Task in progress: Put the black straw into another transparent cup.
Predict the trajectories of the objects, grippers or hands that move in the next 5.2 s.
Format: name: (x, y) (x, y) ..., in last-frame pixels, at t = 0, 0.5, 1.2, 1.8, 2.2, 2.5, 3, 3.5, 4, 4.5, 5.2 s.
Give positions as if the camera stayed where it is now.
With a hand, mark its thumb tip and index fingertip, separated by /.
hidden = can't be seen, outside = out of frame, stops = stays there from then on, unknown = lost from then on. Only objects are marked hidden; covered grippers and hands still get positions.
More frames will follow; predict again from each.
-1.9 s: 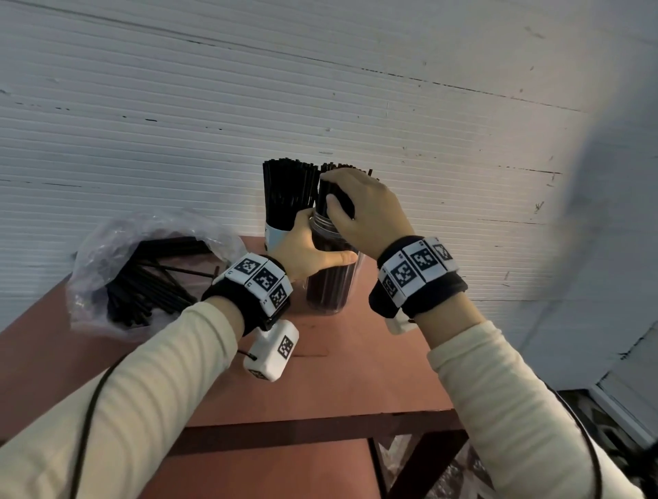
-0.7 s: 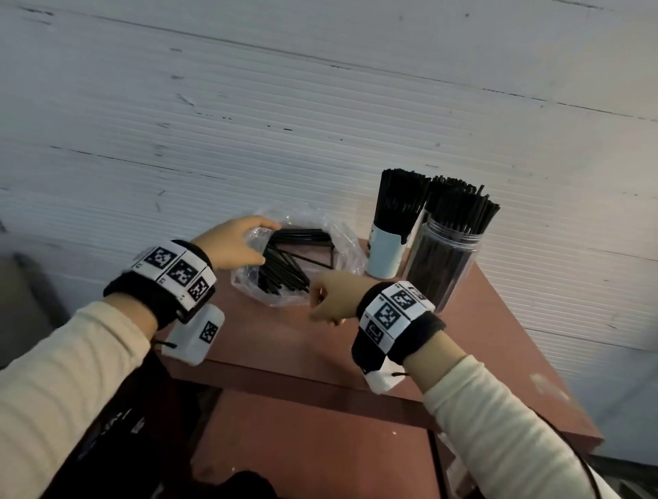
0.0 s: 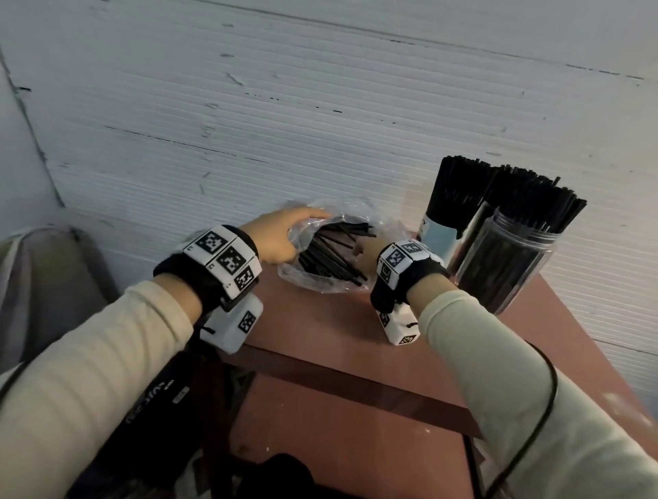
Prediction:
clear plastic bag: (339, 247) (338, 243) (335, 241) (343, 238) (344, 238) (345, 241) (352, 249) (353, 243) stops
bundle of black straws: (329, 259) (323, 258) (316, 248) (316, 257) (318, 256) (323, 254) (357, 253) (482, 289) (495, 295) (484, 294) (566, 279)
left hand: (288, 256)/(330, 212) (289, 254)/(330, 211) (278, 249)/(314, 203) (295, 253)/(332, 209) (291, 254)/(323, 208) (291, 256)/(326, 212) (313, 248)/(335, 204) (445, 284)/(449, 270) (514, 309)/(496, 279) (491, 318)/(480, 318) (571, 335)/(536, 320)
right hand: (349, 268)/(350, 260) (336, 262)/(328, 256) (308, 273)/(327, 232) (309, 269)/(293, 250) (300, 270)/(308, 270) (322, 273)/(317, 263) (372, 280)/(355, 273) (481, 312)/(443, 284) (494, 205)/(472, 217) (480, 236)/(485, 230) (508, 266)/(517, 269)

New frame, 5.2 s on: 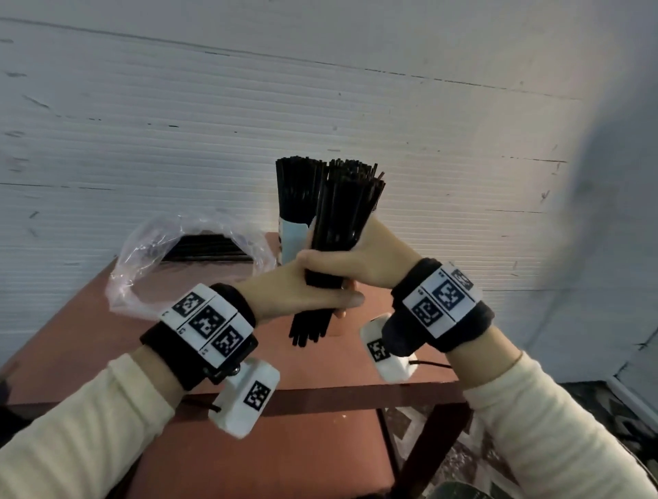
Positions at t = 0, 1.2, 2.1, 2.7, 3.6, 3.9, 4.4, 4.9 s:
bundle of black straws: (334, 252) (381, 124) (390, 131) (385, 136) (362, 164) (362, 167) (354, 198) (354, 192)
left hand: (365, 298)/(352, 291) (372, 222)/(359, 198) (373, 213)/(370, 202) (336, 218)/(352, 224) (360, 238)/(335, 199) (355, 236)/(338, 207) (357, 234)/(332, 207) (355, 234)/(342, 208)
right hand: (304, 251)/(317, 251) (363, 107)/(372, 120) (369, 115)/(379, 128) (365, 120)/(376, 133) (341, 159)/(365, 132) (362, 112)/(367, 71) (366, 178)/(361, 162) (343, 118)/(347, 82)

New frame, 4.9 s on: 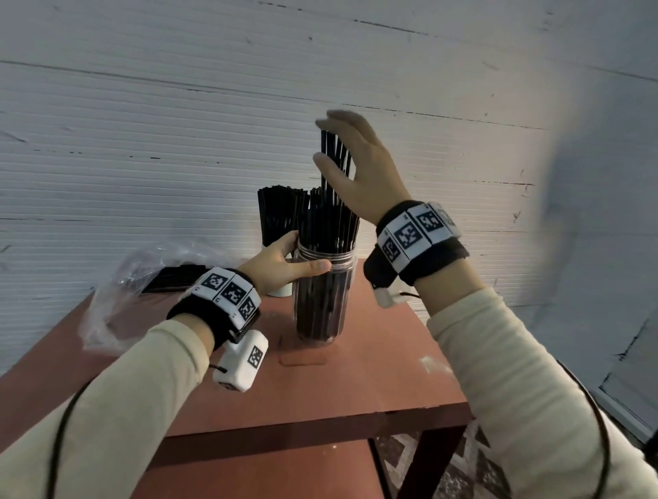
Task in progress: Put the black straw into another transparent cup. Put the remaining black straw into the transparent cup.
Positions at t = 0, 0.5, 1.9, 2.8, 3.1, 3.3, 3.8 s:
clear plastic jar with threaded rim: (323, 294) (322, 295) (323, 297) (389, 281) (387, 270) (383, 262) (374, 255)
bundle of black straws: (333, 221) (326, 235) (326, 245) (399, 236) (396, 228) (392, 222) (382, 213)
left hand: (335, 262)/(323, 236) (333, 263)/(323, 244) (325, 261)/(311, 242) (347, 242)/(319, 231) (349, 239)/(313, 226) (350, 235)/(310, 228) (343, 239)/(310, 227)
right hand: (320, 153)/(323, 120) (321, 207)/(316, 205) (337, 233)/(366, 190) (380, 250)/(395, 228) (381, 238)/(403, 222) (376, 233)/(401, 220) (366, 224)/(390, 216)

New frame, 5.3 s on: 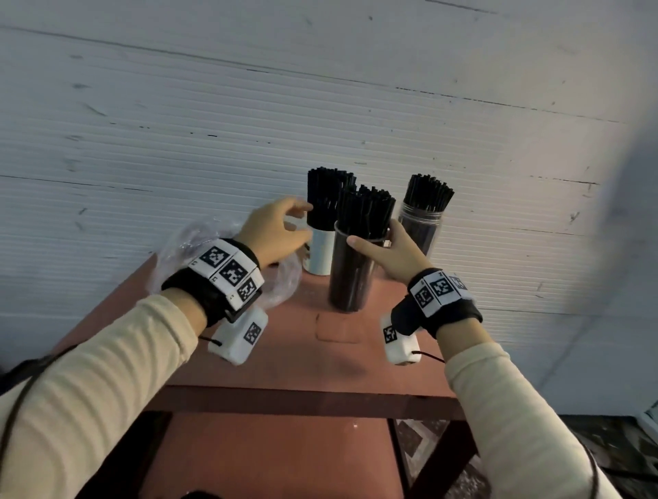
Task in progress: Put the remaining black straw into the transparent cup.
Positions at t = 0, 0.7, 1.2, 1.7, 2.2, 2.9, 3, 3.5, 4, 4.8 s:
transparent plastic cup: (355, 269) (321, 260) stops
clear plastic bag: (216, 257) (216, 257) (223, 262) (224, 252) (227, 238) (233, 236) (235, 243) (243, 229) (242, 240) (251, 237)
bundle of black straws: (231, 251) (231, 251) (231, 251) (231, 251) (213, 243) (233, 275) (238, 274) (236, 265) (239, 274) (242, 256)
left hand: (309, 229)/(312, 203) (185, 257)/(209, 222) (206, 249)/(214, 211) (192, 244)/(196, 215) (168, 219)/(190, 195) (190, 213)/(210, 222) (188, 215)/(206, 226) (191, 201)/(209, 171) (228, 226)/(232, 237) (212, 222)/(181, 158)
right hand: (350, 239)/(371, 222) (348, 221)/(399, 189) (222, 263)/(223, 246) (239, 272)/(236, 255) (261, 247)/(261, 209) (283, 231)/(265, 171) (286, 235)/(261, 185) (287, 247)/(267, 193) (269, 235)/(243, 180) (250, 234)/(248, 238)

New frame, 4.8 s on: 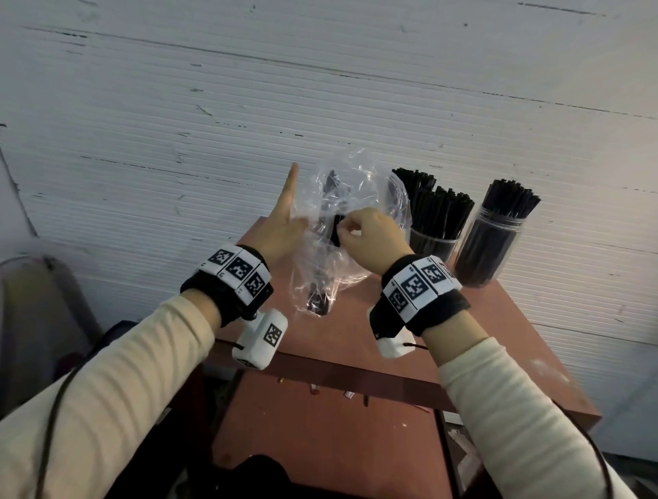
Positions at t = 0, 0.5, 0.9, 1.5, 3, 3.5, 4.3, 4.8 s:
clear plastic bag: (341, 228) (348, 225) (350, 231) (336, 246) (334, 248) (333, 268) (319, 244) (326, 248)
bundle of black straws: (328, 245) (330, 244) (342, 252) (336, 261) (384, 200) (414, 185) (423, 206) (388, 240)
left hand: (311, 212)/(294, 154) (325, 213)/(333, 167) (347, 213)/(335, 185) (296, 188)/(306, 170) (298, 226)/(288, 207) (299, 240)/(288, 242) (278, 245)/(269, 223) (327, 257)/(296, 227)
right hand: (344, 225)/(339, 229) (325, 219)/(328, 220) (336, 238)/(334, 242) (322, 247)/(324, 232) (368, 193)/(370, 188) (405, 171)/(411, 163) (413, 185)/(418, 180) (377, 220)/(381, 214)

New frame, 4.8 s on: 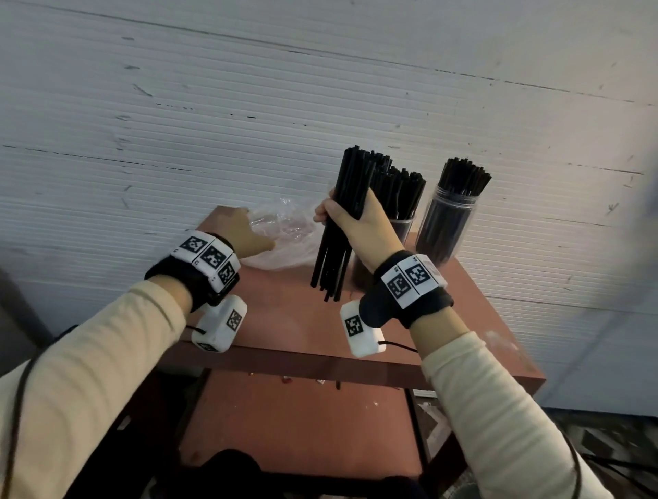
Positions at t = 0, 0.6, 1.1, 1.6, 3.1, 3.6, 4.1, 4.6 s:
bundle of black straws: (342, 223) (346, 232) (345, 228) (337, 240) (435, 142) (423, 139) (414, 141) (413, 136)
left hand: (282, 244)/(250, 214) (352, 281)/(362, 268) (351, 270)/(356, 267) (366, 269)/(348, 285) (407, 237)/(391, 205) (414, 220)/(394, 198) (411, 205)/(394, 195) (408, 208)/(390, 194)
right hand: (327, 203)/(331, 197) (333, 212)/(330, 200) (339, 186)/(362, 151) (332, 199)/(326, 187) (421, 124)/(431, 141) (406, 123)/(424, 140) (397, 126)/(415, 143) (397, 119)/(412, 138)

